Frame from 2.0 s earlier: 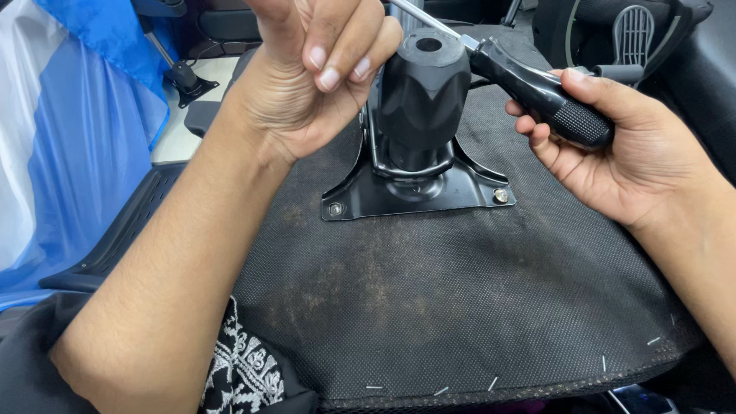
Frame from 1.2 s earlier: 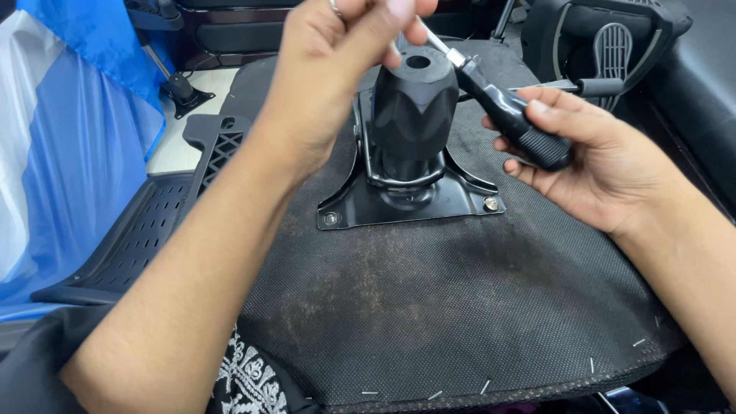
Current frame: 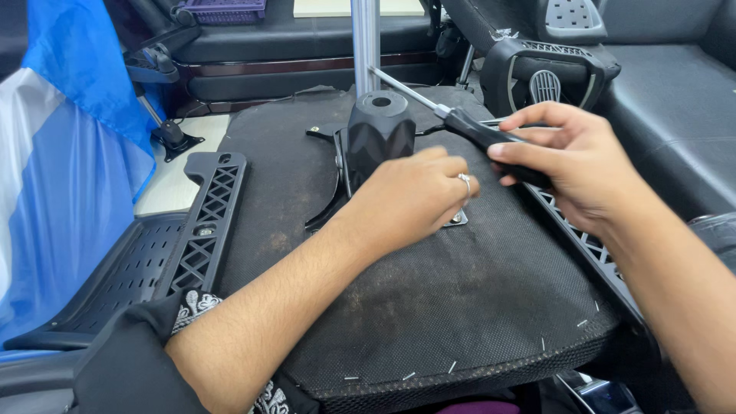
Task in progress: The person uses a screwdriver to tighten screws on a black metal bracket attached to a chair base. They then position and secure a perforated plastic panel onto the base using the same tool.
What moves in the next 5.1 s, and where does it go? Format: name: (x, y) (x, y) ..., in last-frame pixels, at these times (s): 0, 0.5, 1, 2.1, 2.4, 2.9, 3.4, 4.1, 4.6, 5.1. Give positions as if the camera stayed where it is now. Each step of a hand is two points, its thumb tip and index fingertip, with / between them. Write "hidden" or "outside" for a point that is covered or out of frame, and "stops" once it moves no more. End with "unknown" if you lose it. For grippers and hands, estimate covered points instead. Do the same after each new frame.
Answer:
black-handled screwdriver: (469, 128) (538, 166) (540, 148) (523, 111) (525, 115) (532, 110) (540, 119) (546, 141) (543, 124) (557, 132)
left hand: (464, 204)/(470, 195) (467, 215)/(468, 186) (461, 196)/(460, 190) (444, 207)/(462, 192) (440, 204)/(465, 194) (440, 205)/(463, 199) (441, 206)/(462, 204) (447, 211)/(465, 210) stops
right hand: (503, 150)/(504, 127) (588, 150)/(648, 130) (602, 117)/(646, 85) (552, 32)/(570, 34) (550, 32)/(571, 21) (562, 27)/(588, 10) (574, 39)/(599, 25) (589, 26)/(599, 54) outside/(578, 46) (656, 1)/(618, 38)

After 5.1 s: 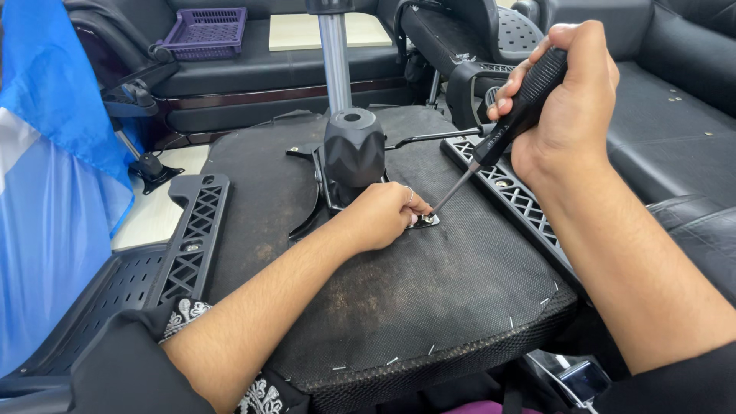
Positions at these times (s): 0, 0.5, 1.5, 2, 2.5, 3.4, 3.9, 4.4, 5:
black-handled screwdriver: (501, 136) (503, 135) (466, 119) (462, 113) (464, 113) (463, 116) (459, 117) (453, 114) (460, 114)
left hand: (415, 217)/(430, 212) (416, 218)/(430, 211) (419, 221)/(431, 212) (420, 220)/(430, 214) (422, 223)/(431, 213) (425, 224)/(432, 211) (435, 196)/(436, 199) (425, 193)/(433, 191) (430, 201)/(437, 195)
right hand: (565, 26)/(542, 56) (572, 30)/(543, 74) outside/(483, 31) (493, 7)/(478, 25) outside/(481, 22) (488, 17)/(478, 41) (491, 16)/(469, 36) (474, 3)/(459, 25) (466, 10)/(474, 25)

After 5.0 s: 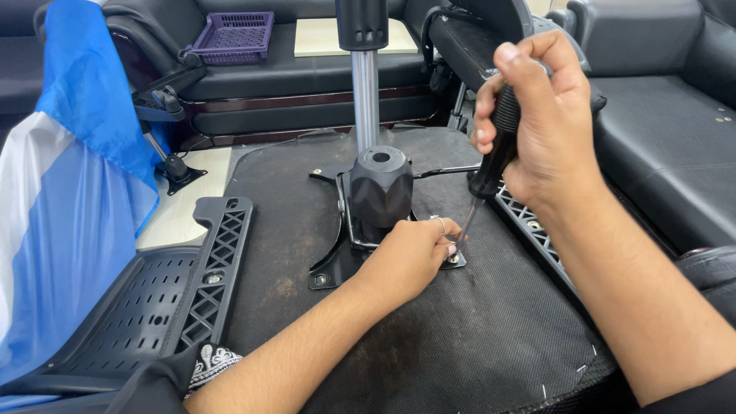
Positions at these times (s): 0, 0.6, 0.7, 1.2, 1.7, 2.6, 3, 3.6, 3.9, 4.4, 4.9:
black-handled screwdriver: (493, 164) (493, 161) (490, 158) (501, 161) (492, 163) (476, 159) (492, 160) (479, 164) (474, 164) (480, 159) (480, 156)
left hand: (454, 244)/(462, 236) (453, 244)/(457, 237) (455, 243)/(460, 235) (454, 246)/(461, 241) (450, 247)/(459, 240) (443, 248)/(458, 232) (443, 251)/(460, 233) (431, 249)/(456, 227) (436, 252)/(457, 229) stops
right hand: (506, 55)/(514, 69) (524, 38)/(498, 63) (523, 51)/(506, 47) (554, 56)/(528, 73) (500, 56)/(508, 70) (479, 60)/(480, 61) (533, 51)/(506, 72) (517, 53)/(491, 67) (499, 62)/(483, 69) (515, 55)/(502, 68) (515, 45)/(492, 31)

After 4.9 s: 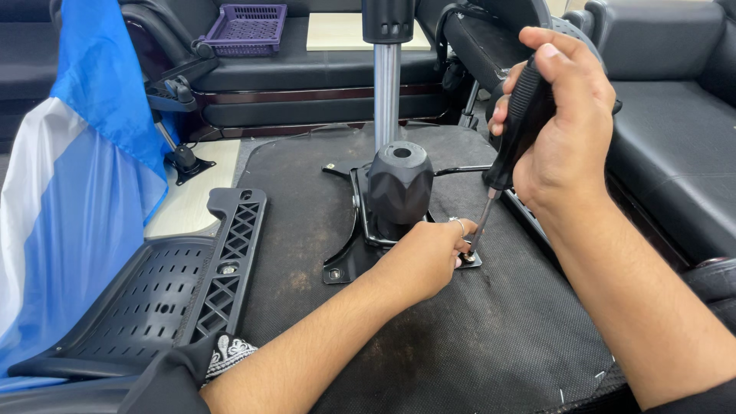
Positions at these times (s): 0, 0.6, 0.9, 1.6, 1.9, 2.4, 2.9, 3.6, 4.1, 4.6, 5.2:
black-handled screwdriver: (507, 158) (512, 164) (508, 162) (497, 164) (500, 157) (505, 160) (495, 162) (488, 158) (500, 161) (505, 160) (497, 167)
left hand: (456, 252)/(474, 230) (455, 256)/(475, 230) (447, 252)/(472, 228) (456, 258)/(461, 252) (453, 255)/(460, 254) (459, 272)/(464, 258) (463, 267)/(465, 254) stops
right hand: (550, 47)/(526, 33) (543, 59)/(535, 64) (552, 39)/(536, 50) (511, 68)/(520, 56) (532, 60)/(510, 37) (513, 63)/(526, 65) (506, 79)/(503, 51) (507, 78)/(491, 30) (491, 67)/(518, 55) (504, 72)/(519, 62) (493, 92)/(514, 48)

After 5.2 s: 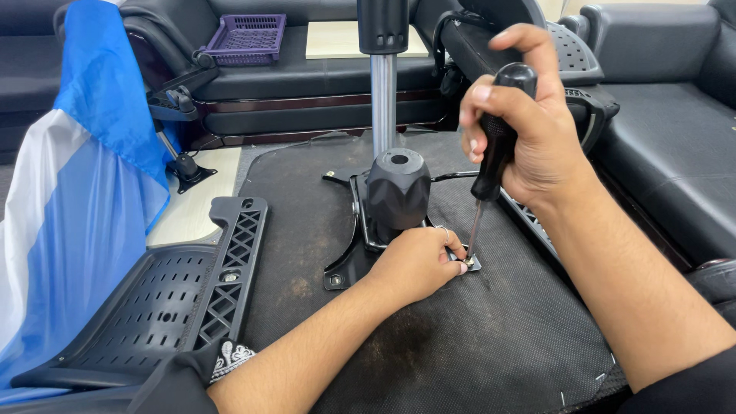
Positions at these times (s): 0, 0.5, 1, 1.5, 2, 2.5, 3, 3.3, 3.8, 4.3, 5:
black-handled screwdriver: (492, 169) (499, 165) (484, 168) (477, 173) (478, 174) (483, 176) (488, 181) (487, 169) (503, 168) (498, 172) (488, 177)
right hand: (487, 95)/(506, 53) (524, 63)/(514, 61) (509, 82)/(490, 43) (467, 78)/(468, 73) (481, 78)/(470, 84) (490, 86)/(470, 94) (489, 90)/(487, 117) (479, 60)/(461, 86) (524, 58)/(517, 78) (516, 67)/(515, 91) (508, 55)/(483, 121)

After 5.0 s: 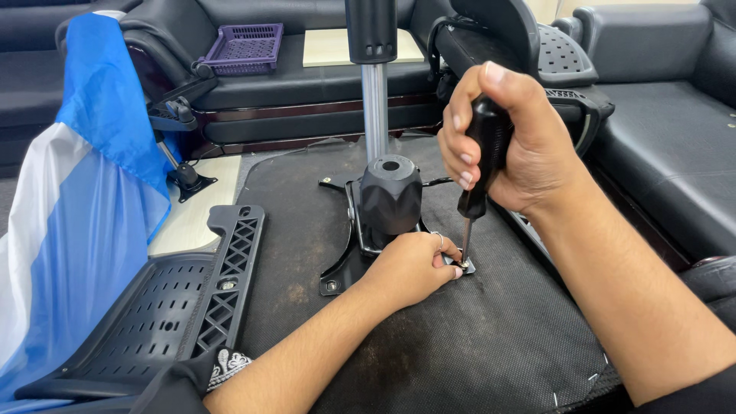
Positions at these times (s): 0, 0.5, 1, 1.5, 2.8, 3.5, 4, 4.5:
right hand: (492, 64)/(470, 128) (487, 65)/(458, 83) (494, 98)/(503, 89) (518, 71)/(487, 66) (494, 69)/(484, 77) (531, 71)/(502, 71) (480, 82)/(484, 82) (472, 103)/(502, 88)

